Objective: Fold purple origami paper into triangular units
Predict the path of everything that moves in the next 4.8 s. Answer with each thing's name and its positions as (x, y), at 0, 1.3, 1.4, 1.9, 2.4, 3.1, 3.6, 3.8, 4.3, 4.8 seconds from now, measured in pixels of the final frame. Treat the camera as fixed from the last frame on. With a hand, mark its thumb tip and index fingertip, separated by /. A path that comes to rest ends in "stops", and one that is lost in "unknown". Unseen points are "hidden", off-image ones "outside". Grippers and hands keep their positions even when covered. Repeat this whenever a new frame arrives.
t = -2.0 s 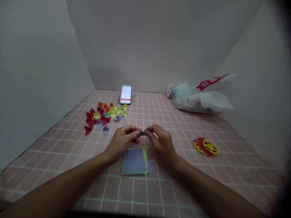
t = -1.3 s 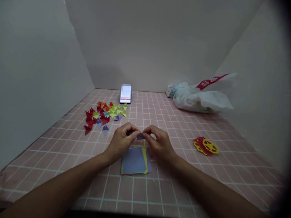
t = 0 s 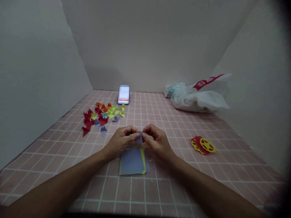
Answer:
small folded purple origami paper: (140, 137) (140, 139) (140, 139) (140, 140) (139, 142) (141, 136) (141, 131) stops
left hand: (141, 135)/(140, 137) (142, 137)/(140, 139) (142, 137)/(140, 139) (141, 138)/(140, 139) (142, 139)/(139, 140) (143, 139)/(138, 142) (139, 133)/(138, 135) (142, 134)/(140, 131) (139, 129)/(139, 130) (141, 133)/(140, 128)

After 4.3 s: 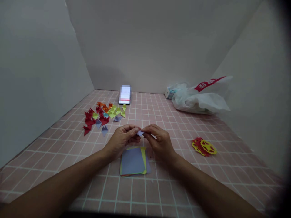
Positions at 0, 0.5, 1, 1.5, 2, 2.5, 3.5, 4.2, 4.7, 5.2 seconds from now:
left hand: (140, 129)/(140, 130) (142, 133)/(141, 129) (139, 129)/(137, 130) (141, 130)/(139, 130) (140, 131)/(139, 131) (141, 132)/(140, 132) (143, 135)/(143, 132) stops
right hand: (145, 133)/(140, 134) (146, 132)/(141, 133) (145, 132)/(142, 130) (144, 133)/(139, 134) (146, 133)/(142, 132) (143, 134)/(141, 136) (144, 133)/(145, 137) (145, 131)/(144, 133) (144, 133)/(145, 137) (144, 134)/(144, 137)

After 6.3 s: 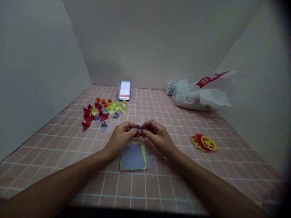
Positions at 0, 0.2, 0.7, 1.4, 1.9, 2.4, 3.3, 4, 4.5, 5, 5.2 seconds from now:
right hand: (141, 132)/(142, 129) (141, 132)/(142, 131) (143, 132)/(142, 131) (144, 132)/(142, 133) (143, 131)/(144, 130) (140, 133)/(142, 135) (142, 131)/(145, 134) (142, 134)/(144, 130) stops

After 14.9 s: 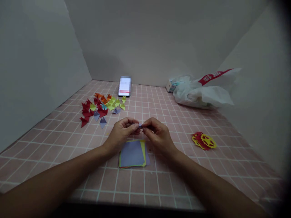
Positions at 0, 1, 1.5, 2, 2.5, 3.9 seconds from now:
left hand: (141, 125)/(138, 123) (139, 123)/(140, 123) (140, 125)/(137, 117) (143, 127)/(142, 125) (146, 128)/(140, 132) (147, 130)/(142, 135)
right hand: (143, 129)/(143, 128) (142, 128)/(143, 128) (141, 128)/(144, 129) (142, 129)/(144, 130) (142, 128)/(143, 130) (143, 126)/(146, 135)

